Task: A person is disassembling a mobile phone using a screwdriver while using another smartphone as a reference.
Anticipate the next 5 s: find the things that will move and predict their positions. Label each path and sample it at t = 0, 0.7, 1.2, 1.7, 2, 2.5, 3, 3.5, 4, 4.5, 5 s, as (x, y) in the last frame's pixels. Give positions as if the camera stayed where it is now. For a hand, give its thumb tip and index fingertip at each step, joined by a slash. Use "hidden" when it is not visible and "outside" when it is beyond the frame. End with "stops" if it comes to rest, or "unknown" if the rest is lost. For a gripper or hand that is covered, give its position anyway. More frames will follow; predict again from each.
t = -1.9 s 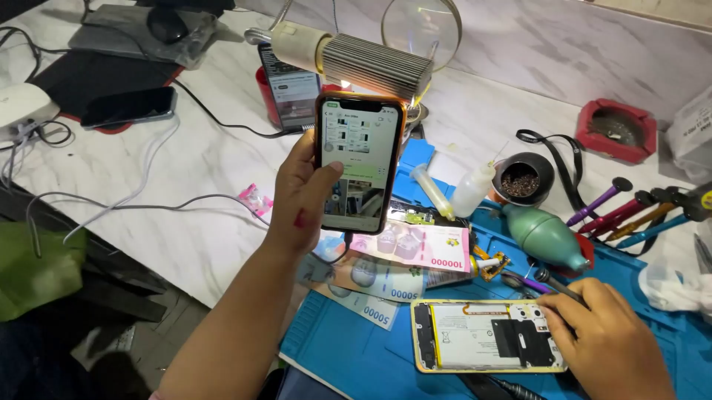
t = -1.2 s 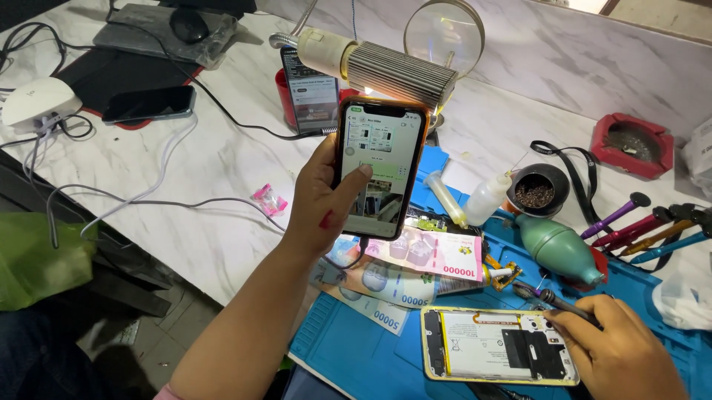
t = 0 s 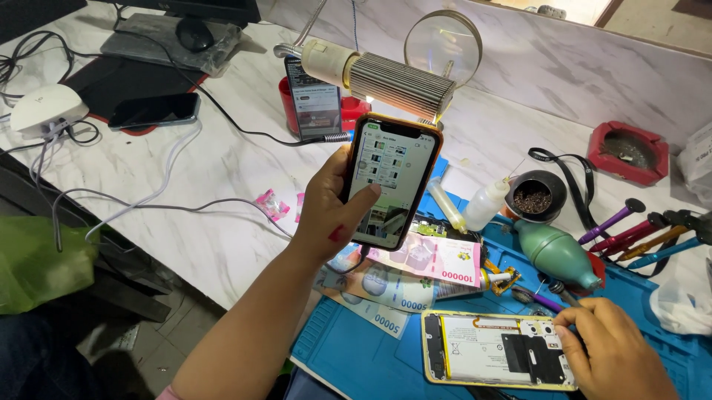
gray precision screwdriver: (570, 299) (572, 304) (560, 317) (563, 322) (556, 327) (563, 323) (556, 332) (608, 339) (665, 346) (651, 341) (642, 333)
left hand: (378, 187)/(375, 158) (374, 197)/(375, 160) (378, 183)/(376, 159) (366, 173)/(374, 152) (367, 174)/(375, 153) (367, 175)/(375, 152) (367, 173)/(375, 153) (370, 173)/(378, 152) (375, 187)/(380, 153) (368, 200)/(380, 161) (373, 195)/(380, 158)
right hand: (559, 332)/(560, 322) (579, 338)/(571, 321) (578, 334)/(576, 332) (573, 329)/(568, 307) (596, 341)/(556, 296) (584, 335)/(565, 301) (590, 342)/(554, 307) (626, 332)/(611, 320) (617, 328)/(651, 307) (608, 335)/(696, 307) (609, 333)/(693, 322)

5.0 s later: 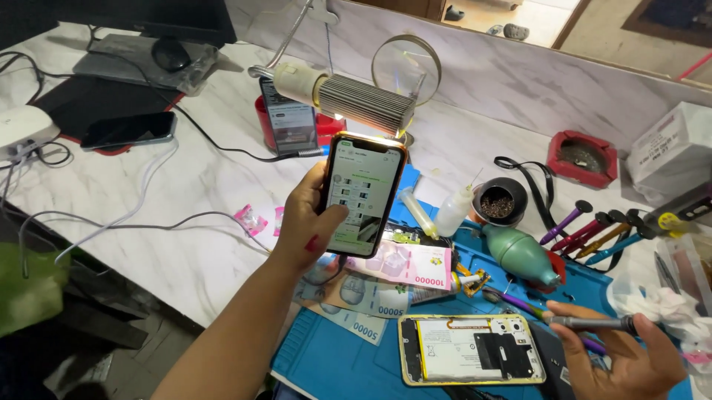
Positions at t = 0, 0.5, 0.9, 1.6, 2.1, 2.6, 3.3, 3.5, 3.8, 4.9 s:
gray precision screwdriver: (590, 323) (567, 318) (576, 305) (569, 305) (565, 303) (561, 305) (558, 303) (563, 310) (569, 317) (565, 325)
left hand: (344, 207)/(350, 171) (341, 210)/(342, 170) (340, 207)/(340, 166) (339, 208)/(339, 167) (340, 208)/(339, 164) (339, 208)/(337, 165) (338, 208)/(338, 167) (338, 208)/(338, 166) (337, 205)/(343, 170) (337, 191)/(349, 170)
right hand: (563, 326)/(627, 310) (546, 329)/(596, 309) (549, 323)/(610, 296) (542, 319)/(600, 296) (539, 318)/(594, 294) (536, 322)/(589, 297) (542, 322)/(579, 293) (540, 323)/(590, 303) (553, 326)/(601, 304) (557, 332)/(593, 303)

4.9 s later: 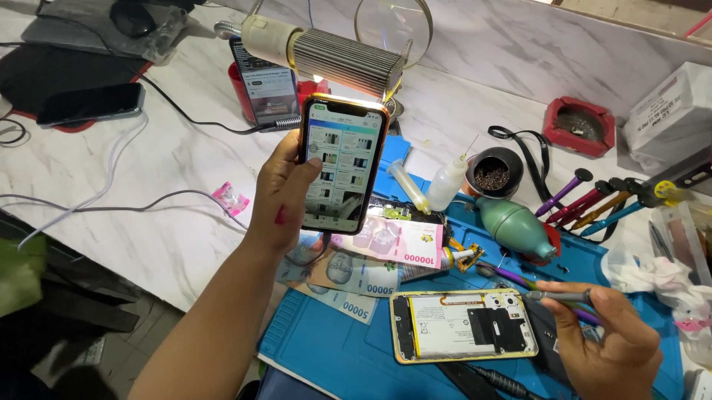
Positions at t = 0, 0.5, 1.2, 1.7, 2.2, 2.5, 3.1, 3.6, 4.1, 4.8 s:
smartphone in orange case: (342, 164) (343, 165) (340, 164) (339, 164) (341, 164) (341, 165) (297, 145) (307, 151) (311, 150) (286, 205)
gray precision screwdriver: (560, 297) (564, 301) (552, 302) (558, 300) (562, 295) (550, 302) (557, 291) (550, 287) (610, 280) (362, 319)
left hand: (318, 162)/(331, 138) (327, 173)/(330, 135) (325, 176)/(328, 139) (326, 175)/(327, 136) (326, 176)/(329, 136) (326, 176)/(329, 138) (256, 132)/(292, 111) (274, 139)/(302, 116) (283, 141)/(305, 121) (231, 179)/(278, 171)
right hand: (551, 304)/(591, 274) (544, 310)/(599, 279) (537, 318)/(579, 284) (539, 316)/(591, 283) (543, 311)/(599, 275) (532, 316)/(573, 288) (534, 307)/(590, 281) (534, 310)/(575, 272) (577, 311)/(642, 256) (359, 358)/(348, 320)

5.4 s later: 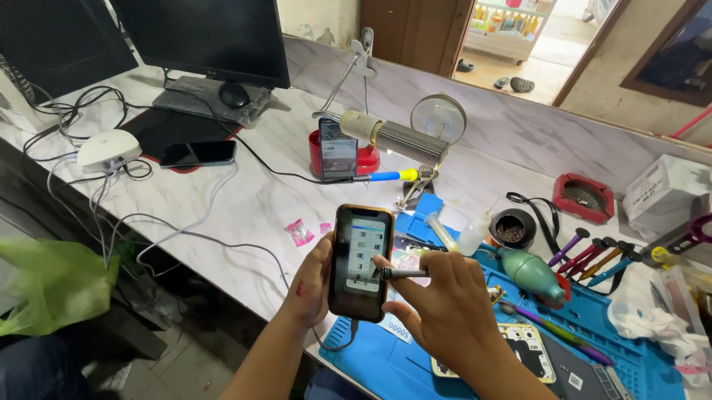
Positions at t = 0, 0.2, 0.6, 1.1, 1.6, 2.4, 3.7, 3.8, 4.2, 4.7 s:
gray precision screwdriver: (405, 273) (397, 268) (366, 260) (398, 245) (386, 243) (368, 232) (392, 237) (391, 235) (364, 230) (391, 235)
left hand: (328, 236)/(359, 233) (332, 248)/(364, 229) (325, 251)/(357, 229) (324, 255)/(357, 238) stops
right hand: (385, 304)/(381, 261) (374, 302)/(372, 262) (343, 302)/(358, 270) (375, 277)/(378, 237) (358, 280)/(362, 236) (345, 267)/(354, 232) (399, 262)/(375, 234) (397, 256)/(371, 229) (378, 258)/(352, 232) (398, 257)/(376, 237)

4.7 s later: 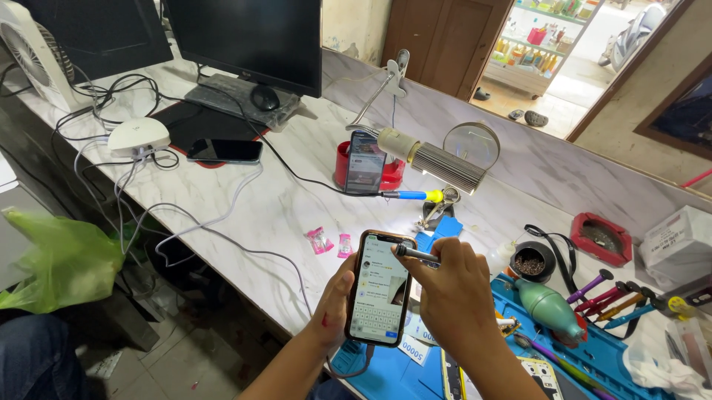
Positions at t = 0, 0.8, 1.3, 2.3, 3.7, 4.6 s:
smartphone in orange case: (380, 288) (382, 288) (379, 288) (377, 281) (393, 279) (397, 282)
gray precision screwdriver: (418, 254) (409, 256) (424, 257) (421, 278) (435, 274) (435, 282)
left hand: (352, 271)/(382, 254) (352, 273)/(384, 254) (352, 273)/(381, 255) (345, 272)/(351, 243) (371, 309)/(366, 241) (378, 305)/(367, 245)
right hand: (423, 277)/(404, 255) (420, 278)/(398, 255) (433, 282)/(408, 251) (395, 320)/(402, 308) (402, 310)/(400, 293) (409, 302)/(415, 264)

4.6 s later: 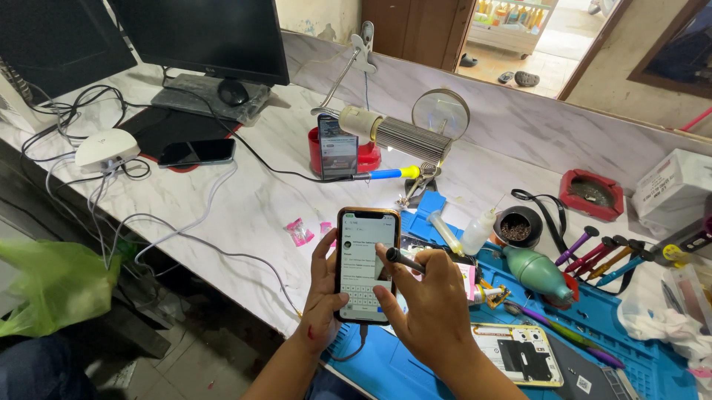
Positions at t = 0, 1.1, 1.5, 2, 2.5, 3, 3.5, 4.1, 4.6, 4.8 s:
right hand: (382, 285)/(386, 245) (357, 316)/(373, 257) (359, 312)/(375, 256) (366, 306)/(370, 263) (398, 266)/(379, 270) (368, 307)/(377, 256) (385, 291)/(372, 263) (383, 300)/(374, 263) stops

